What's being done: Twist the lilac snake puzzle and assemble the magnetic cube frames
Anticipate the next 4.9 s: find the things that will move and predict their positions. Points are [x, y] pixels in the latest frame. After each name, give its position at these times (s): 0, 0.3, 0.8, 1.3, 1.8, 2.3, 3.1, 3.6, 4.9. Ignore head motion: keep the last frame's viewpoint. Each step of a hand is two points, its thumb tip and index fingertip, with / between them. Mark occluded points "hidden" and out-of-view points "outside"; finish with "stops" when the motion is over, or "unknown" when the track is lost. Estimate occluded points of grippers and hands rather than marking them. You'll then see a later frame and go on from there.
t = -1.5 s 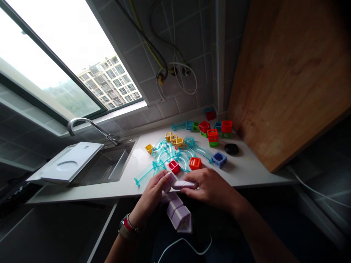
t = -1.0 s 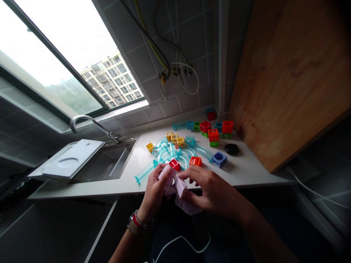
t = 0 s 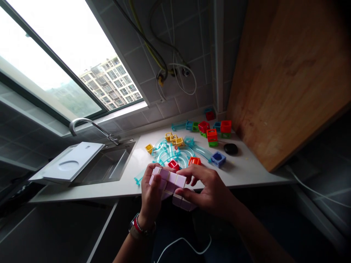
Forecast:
lilac snake puzzle: [174, 186] [173, 179] [178, 186] [172, 222] [172, 230] [173, 232] [172, 178] [175, 180] [178, 176]
left hand: [157, 173]/[161, 170] [170, 178]/[168, 167] [176, 187]/[171, 176] [172, 211]/[172, 187] [173, 191]/[194, 202] [171, 196]/[195, 205] [169, 190]/[161, 168] [177, 196]/[167, 173] [180, 189]/[170, 172]
right hand: [177, 192]/[176, 177] [181, 182]/[179, 171] [185, 186]/[183, 180] [188, 232]/[179, 211] [197, 248]/[180, 224] [186, 227]/[171, 206] [191, 162]/[188, 164] [185, 175]/[184, 163] [187, 167]/[193, 159]

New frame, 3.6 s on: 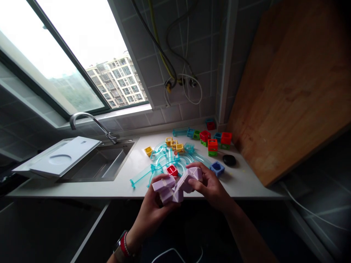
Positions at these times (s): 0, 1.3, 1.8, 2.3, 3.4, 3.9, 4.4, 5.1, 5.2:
lilac snake puzzle: [177, 186] [180, 182] [184, 184] [179, 181] [176, 178] [180, 181] [178, 178] [160, 197] [158, 200]
left hand: [178, 203]/[169, 178] [181, 196]/[172, 177] [183, 200]/[171, 177] [179, 195]/[168, 173] [172, 185]/[157, 172] [178, 189]/[167, 171] [177, 193]/[165, 175] [154, 204]/[160, 199] [153, 208]/[159, 202]
right hand: [188, 182]/[187, 170] [190, 174]/[195, 167] [192, 180]/[201, 163] [185, 185]/[181, 168] [175, 189]/[179, 177] [189, 195]/[187, 191] [181, 184]/[182, 184] [163, 207]/[169, 210] [165, 210]/[170, 213]

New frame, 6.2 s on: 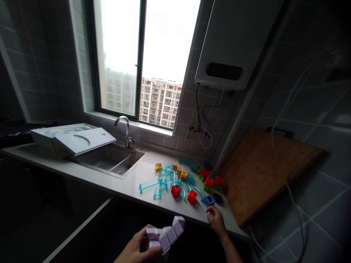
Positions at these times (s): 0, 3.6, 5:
lilac snake puzzle: [166, 235] [169, 157] [169, 157]
right hand: [209, 215]/[208, 213] [176, 239]/outside [175, 212]/[173, 212]

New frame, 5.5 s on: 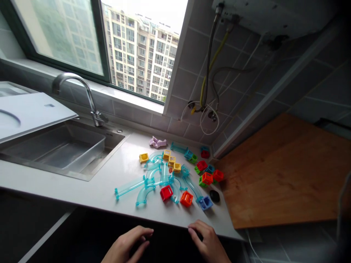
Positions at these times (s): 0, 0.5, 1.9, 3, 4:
teal cube frame: [188, 155] [188, 155] [188, 155] hidden [196, 147]
left hand: [146, 242]/[153, 233] [141, 212]/[147, 207] [131, 207]/[135, 203] [131, 207]/[133, 207] [130, 205]/[132, 205]
right hand: [191, 230]/[187, 233] [192, 217]/[193, 224] [199, 212]/[198, 218] unknown

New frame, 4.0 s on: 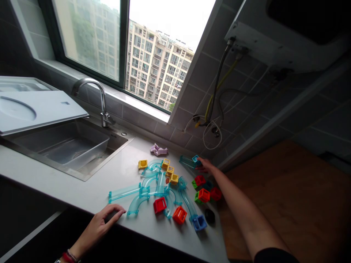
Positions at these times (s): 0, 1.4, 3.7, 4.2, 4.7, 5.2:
teal cube frame: [196, 160] [214, 252] [210, 240] [211, 242] outside outside
teal cube frame: [206, 163] [206, 163] [212, 159] [176, 226] outside outside
red cube frame: [206, 169] [206, 169] [210, 164] [165, 233] outside outside
left hand: [122, 213]/[124, 213] [160, 256]/[154, 258] [209, 163]/[214, 160] [171, 242]/[168, 220] outside outside
right hand: [195, 163]/[196, 163] [207, 256]/[210, 251] [216, 236]/[212, 242] [217, 238]/[215, 245] outside outside

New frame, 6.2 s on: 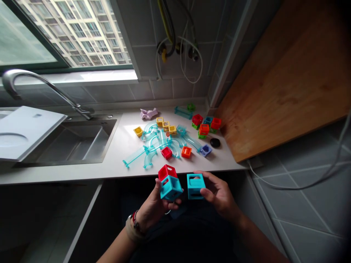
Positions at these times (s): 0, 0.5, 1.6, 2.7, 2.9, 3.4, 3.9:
teal cube frame: [196, 186] [186, 180] [171, 178] [200, 157] [198, 161] [194, 154] [191, 155]
teal cube frame: [171, 189] [174, 187] [161, 186] [193, 165] [195, 166] [190, 159] [189, 159]
red cube frame: [167, 175] [175, 173] [158, 173] [147, 166] [147, 169] [148, 172] [152, 176]
left hand: [160, 179]/[177, 186] [173, 176]/[183, 186] [168, 180]/[170, 175] [146, 166]/[157, 169] [149, 170]/[152, 166] [155, 178]/[150, 164] [158, 180]/[155, 171]
right hand: [199, 191]/[194, 175] [198, 184]/[180, 182] [183, 185]/[173, 176] [195, 165]/[194, 163] [193, 166]/[198, 160] [195, 161]/[205, 148] [164, 158]/[165, 154]

